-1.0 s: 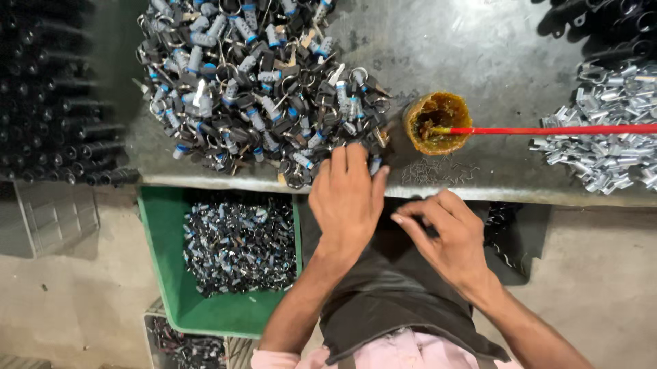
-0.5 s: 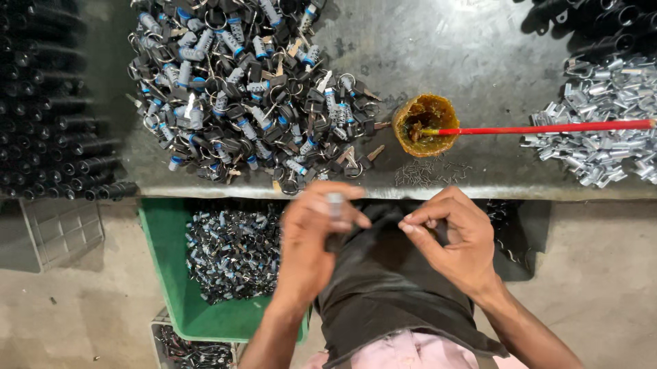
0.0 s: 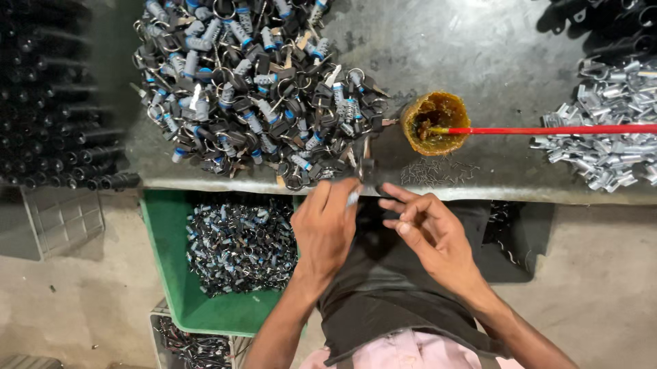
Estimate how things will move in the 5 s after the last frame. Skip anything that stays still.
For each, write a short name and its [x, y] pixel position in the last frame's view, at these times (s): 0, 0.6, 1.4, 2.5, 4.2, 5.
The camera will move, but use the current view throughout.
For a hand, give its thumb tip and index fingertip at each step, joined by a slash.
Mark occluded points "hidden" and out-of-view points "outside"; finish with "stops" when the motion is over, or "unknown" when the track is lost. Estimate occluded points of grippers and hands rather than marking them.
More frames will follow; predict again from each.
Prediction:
gray lock cylinder with key: [353, 197] [351, 202] [358, 222] [376, 154] [334, 230] [386, 234]
bunch of black-headed keys: [366, 169] [362, 181] [370, 180] [399, 221] hidden hidden
left hand: [358, 194]/[356, 185] [357, 203]/[351, 184] [371, 208]/[371, 197] [375, 151]/[368, 134] [336, 240]/[340, 219] [376, 238]/[392, 228]
right hand: [401, 225]/[404, 220] [385, 222]/[388, 216] [394, 205]/[393, 203] [414, 219]/[413, 214] [634, 248]/outside [393, 246]/[409, 225]

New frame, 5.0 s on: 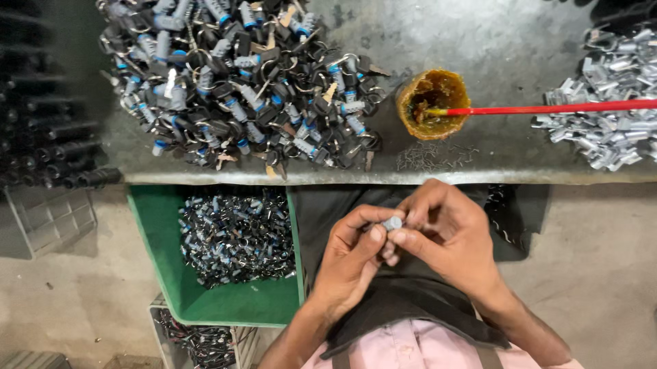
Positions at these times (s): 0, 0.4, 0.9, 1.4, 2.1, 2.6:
red-handled brush: [544, 109] [550, 120] [566, 138] [547, 121] stops
gray lock cylinder with key: [390, 224] [399, 170] [400, 161] hidden hidden hidden
gray lock cylinder with key: hidden hidden hidden hidden [287, 179] [331, 190]
left hand: [380, 229]/[396, 219] [387, 185]/[393, 172] [381, 170]/[397, 159] [280, 236]/[276, 221] [284, 177]/[291, 165] [325, 196]/[337, 178]
right hand: [398, 237]/[414, 215] [531, 124]/[539, 115] [585, 127]/[573, 123] [426, 166]/[430, 146] [380, 187]/[374, 167] [384, 189]/[383, 178]

